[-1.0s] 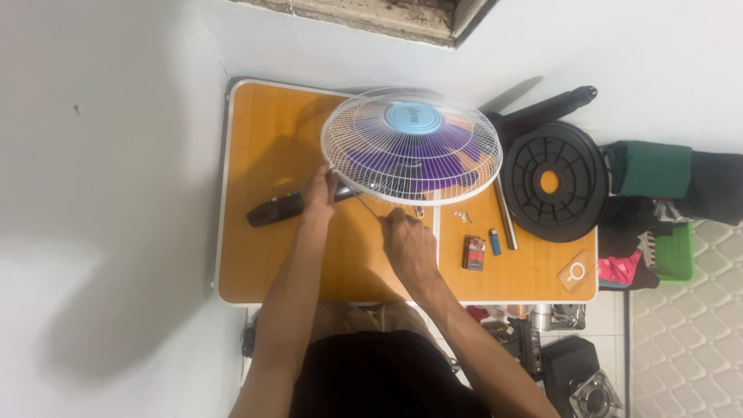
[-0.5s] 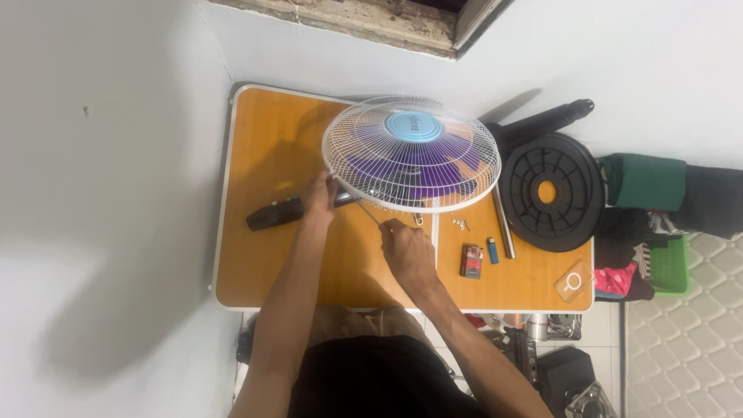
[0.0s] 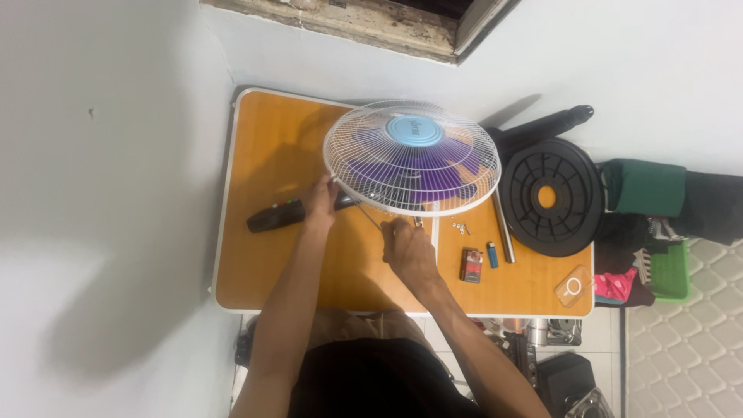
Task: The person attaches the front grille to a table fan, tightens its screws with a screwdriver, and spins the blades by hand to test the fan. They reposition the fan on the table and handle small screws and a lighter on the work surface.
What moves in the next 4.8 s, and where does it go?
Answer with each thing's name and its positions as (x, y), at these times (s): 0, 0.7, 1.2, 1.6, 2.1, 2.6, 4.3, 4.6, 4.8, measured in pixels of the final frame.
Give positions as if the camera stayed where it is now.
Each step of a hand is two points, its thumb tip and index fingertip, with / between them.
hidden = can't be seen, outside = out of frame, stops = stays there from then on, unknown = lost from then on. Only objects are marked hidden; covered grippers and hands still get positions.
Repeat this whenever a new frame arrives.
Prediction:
screwdriver with black and red handle: (378, 226) (380, 231) (379, 231) (375, 228) (377, 227) (373, 226) (402, 251) (412, 253) (412, 253)
left hand: (328, 163)/(328, 163) (339, 184)/(336, 174) (330, 165)/(330, 166) (329, 165)/(330, 168) (330, 165)/(329, 168) (327, 166)/(331, 167) (317, 166)/(334, 164) (314, 156)/(337, 146) (312, 146)/(336, 134)
right hand: (384, 226)/(393, 231) (389, 240)/(394, 243) (383, 236)/(388, 245) (382, 234)/(382, 236) (380, 235)/(379, 234) (374, 232)/(374, 224) (417, 262)/(415, 251) (498, 185)/(485, 165) (517, 163)/(491, 142)

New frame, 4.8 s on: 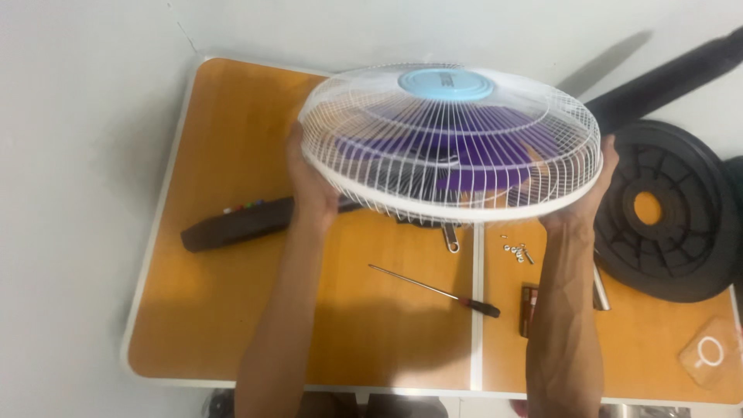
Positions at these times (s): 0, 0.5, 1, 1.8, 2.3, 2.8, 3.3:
table fan with white grille and purple blades: (439, 157) (419, 162) (405, 169) stops
left hand: (292, 126)/(331, 116) (250, 52)/(317, 50) (292, 138)/(295, 115) (362, 239)/(366, 231) (446, 232)/(459, 219) (460, 225)/(464, 213) (468, 248)/(473, 236)
right hand: (615, 143)/(562, 120) (589, 207)/(537, 168) (483, 221)/(469, 207) (431, 256)/(432, 246) (505, 243)/(507, 238) (551, 255)/(550, 245) (507, 238)/(504, 232)

